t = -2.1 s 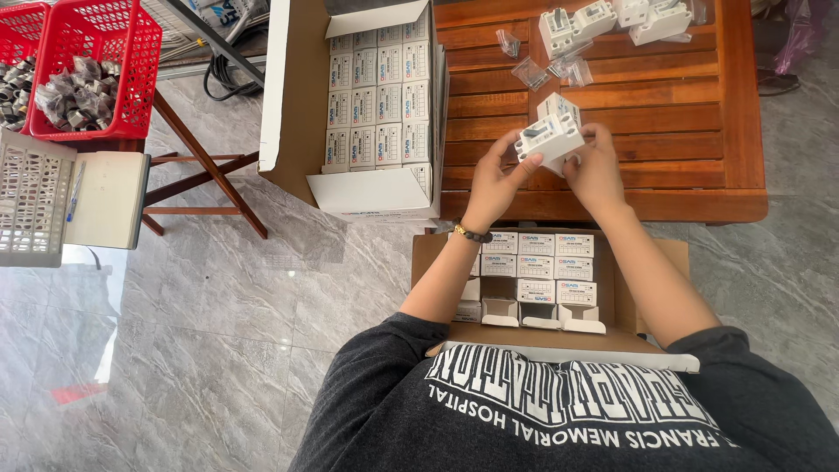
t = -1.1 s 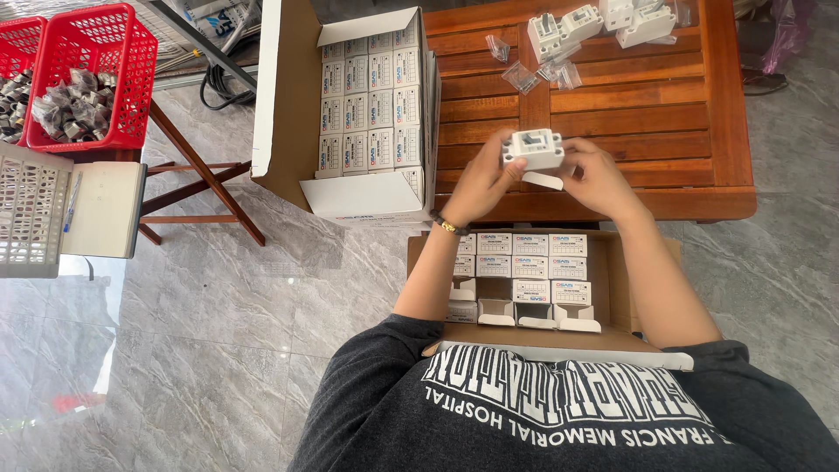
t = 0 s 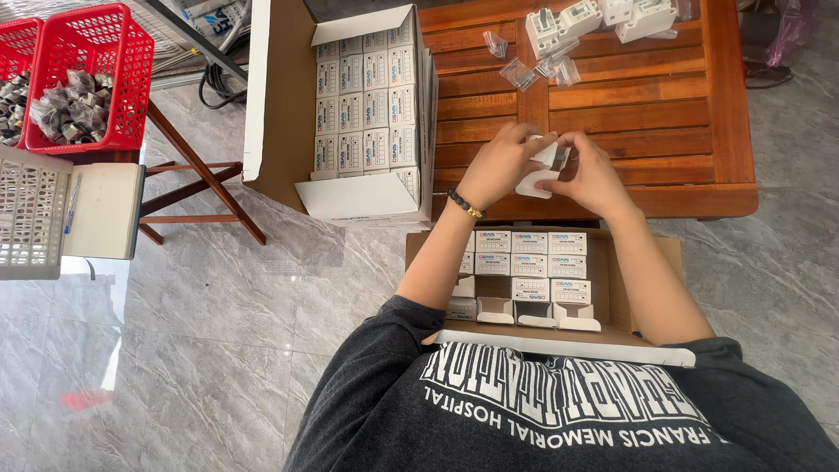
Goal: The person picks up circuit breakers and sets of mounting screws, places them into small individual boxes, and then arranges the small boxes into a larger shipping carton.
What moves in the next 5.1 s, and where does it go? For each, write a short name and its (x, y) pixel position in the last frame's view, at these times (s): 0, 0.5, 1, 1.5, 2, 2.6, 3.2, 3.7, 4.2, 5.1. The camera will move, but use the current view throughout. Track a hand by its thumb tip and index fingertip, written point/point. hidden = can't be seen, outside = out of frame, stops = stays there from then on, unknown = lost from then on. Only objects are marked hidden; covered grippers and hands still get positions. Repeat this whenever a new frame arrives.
white circuit breaker: (544, 153) (548, 159) (547, 145) (545, 127) (537, 127) stops
small white product box: (543, 170) (545, 170) (544, 153) (540, 135) stops
clear bag of mounting screws: (562, 72) (562, 72) (562, 72) (562, 72) (562, 72) (583, 93) (552, 153) (542, 143) (556, 139) (551, 161)
left hand: (539, 168)/(552, 140) (535, 178)/(544, 146) (533, 163)/(544, 129) (530, 148)/(540, 112) (542, 136)/(527, 88) (536, 146)/(532, 105) (541, 153)/(527, 106) (536, 151)/(516, 108) (549, 161)/(555, 147) (547, 163)/(548, 149)
right hand: (538, 187)/(560, 146) (540, 184)/(560, 145) (545, 167)/(559, 129) (542, 149)/(553, 112) (566, 102)/(561, 75) (588, 88)/(580, 84) (560, 147)/(565, 131) (550, 164)/(565, 129) (556, 162)/(581, 122) (555, 164)/(561, 152)

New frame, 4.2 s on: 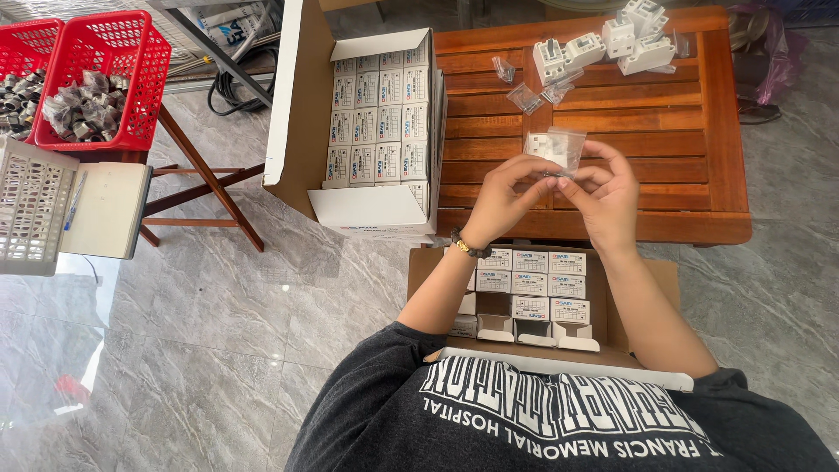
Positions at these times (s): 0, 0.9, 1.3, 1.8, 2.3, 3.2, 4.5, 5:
clear bag of mounting screws: (562, 157) (557, 178) (556, 191) (552, 185) (554, 178) hidden hidden hidden
left hand: (554, 177)/(561, 165) (553, 180)/(553, 167) (550, 184)/(552, 173) (550, 182)/(552, 169) (549, 179)/(548, 160) (553, 132)/(565, 124) (537, 141)/(530, 121) (526, 175)/(538, 141)
right hand: (561, 179)/(585, 143) (560, 181)/(566, 171) (568, 173)/(565, 174) (559, 181)/(568, 171) (560, 178)/(571, 168) (576, 145)/(578, 140) (560, 142)/(572, 130) (566, 172)/(556, 145)

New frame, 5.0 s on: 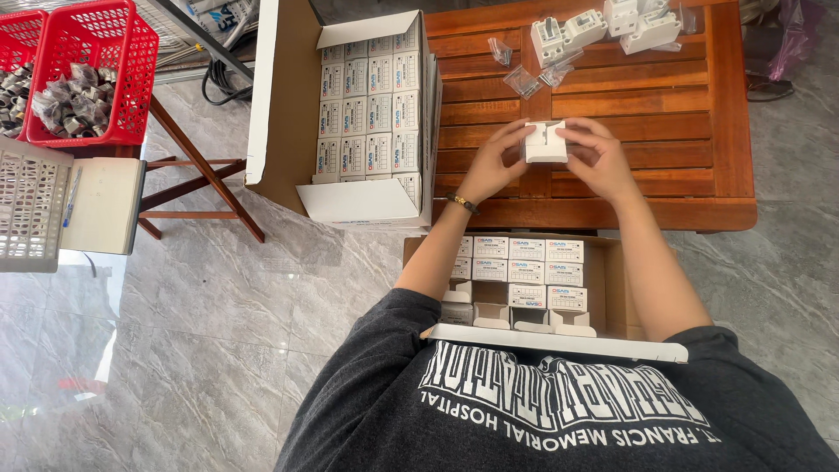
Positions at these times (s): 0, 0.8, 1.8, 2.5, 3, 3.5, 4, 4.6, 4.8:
small white product box: (545, 143) (546, 147) (547, 151) (538, 168) (486, 271) (488, 283) (480, 278) (487, 281) (491, 285)
left hand: (525, 162)/(536, 126) (532, 137)/(534, 136) (533, 135)/(534, 128) (527, 186)/(523, 156) (469, 283)/(469, 256) (464, 295)/(477, 261) (465, 294)/(483, 262) (477, 296)/(498, 264) (481, 300)/(501, 273)
right hand: (566, 158)/(555, 130) (559, 141)/(559, 131) (558, 136)/(559, 130) (570, 165)/(566, 160) (534, 311)/(527, 300) (537, 335)/(528, 311) (537, 337)/(529, 311) (541, 325)/(513, 324) (542, 323)/(512, 324)

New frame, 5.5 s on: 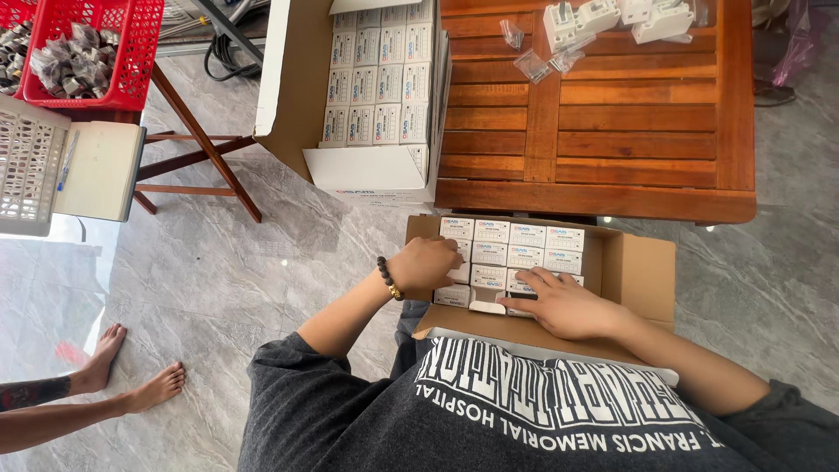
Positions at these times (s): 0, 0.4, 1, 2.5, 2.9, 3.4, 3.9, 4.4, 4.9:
small white product box: (458, 273) (463, 261) (574, 87) (544, 95) stops
white circuit breaker: (662, 24) (662, 24) (662, 24) (653, 19) (650, 23) (655, 39) (642, 42) (577, 98) (574, 112)
left hand: (448, 282)/(452, 270) (463, 264)/(467, 248) (561, 145)/(570, 138) (553, 167)/(561, 160) (555, 167)/(561, 160) (554, 172)/(562, 165) (566, 162)/(578, 154) (559, 117)/(545, 61) (545, 125)/(551, 86)
right hand: (537, 313)/(507, 304) (539, 320)/(510, 298) (593, 100)/(584, 103) (661, 29)/outside (658, 24)/outside (659, 45)/(667, 22) (650, 55)/(659, 19) (582, 120)/(583, 80) (571, 134)/(618, 63)

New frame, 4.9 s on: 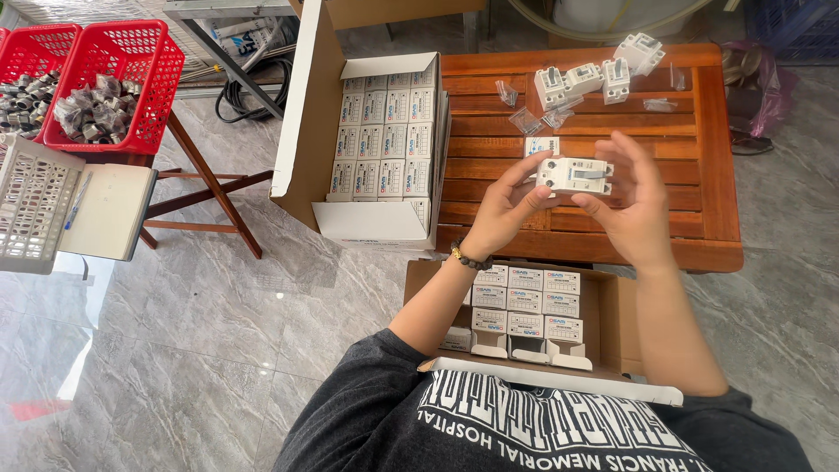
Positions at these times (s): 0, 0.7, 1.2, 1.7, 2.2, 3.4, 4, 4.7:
white circuit breaker: (574, 176) (563, 187) (564, 195) (588, 198) (596, 208) (592, 206) (577, 199) (567, 193)
left hand: (547, 188)/(552, 152) (576, 210)/(550, 155) (582, 201)/(552, 173) (557, 206)/(582, 169) (576, 224)/(585, 169) (573, 223)/(576, 185) (565, 212)/(564, 178) (554, 206)/(548, 168)
right hand: (572, 198)/(614, 136) (577, 200)/(594, 166) (569, 208)/(586, 177) (582, 207)/(602, 172) (596, 195)/(596, 180) (631, 193)/(593, 169) (636, 190)/(602, 165) (598, 196)/(605, 182)

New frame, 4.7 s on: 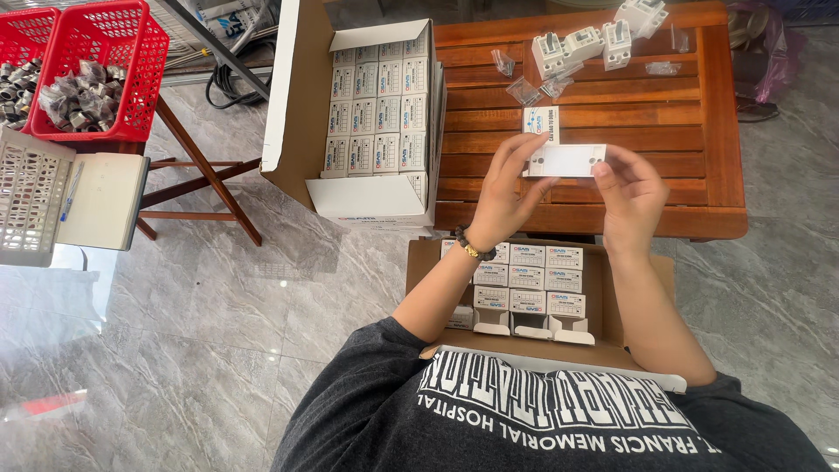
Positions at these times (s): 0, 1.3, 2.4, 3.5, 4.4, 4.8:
small white product box: (541, 127) (541, 127) (536, 170) (548, 180) (557, 180) (556, 178)
white circuit breaker: (566, 160) (556, 147) (536, 135) (562, 147) (549, 161) (545, 165)
left hand: (553, 175)/(545, 134) (549, 173)/(534, 140) (528, 160)/(513, 129) (554, 161)/(551, 130) (537, 172)/(544, 142) (531, 173)/(542, 145)
right hand: (598, 162)/(605, 147) (567, 154)/(565, 144) (515, 150)/(519, 124) (526, 164)/(536, 145) (561, 194)/(550, 162) (562, 182)/(554, 154)

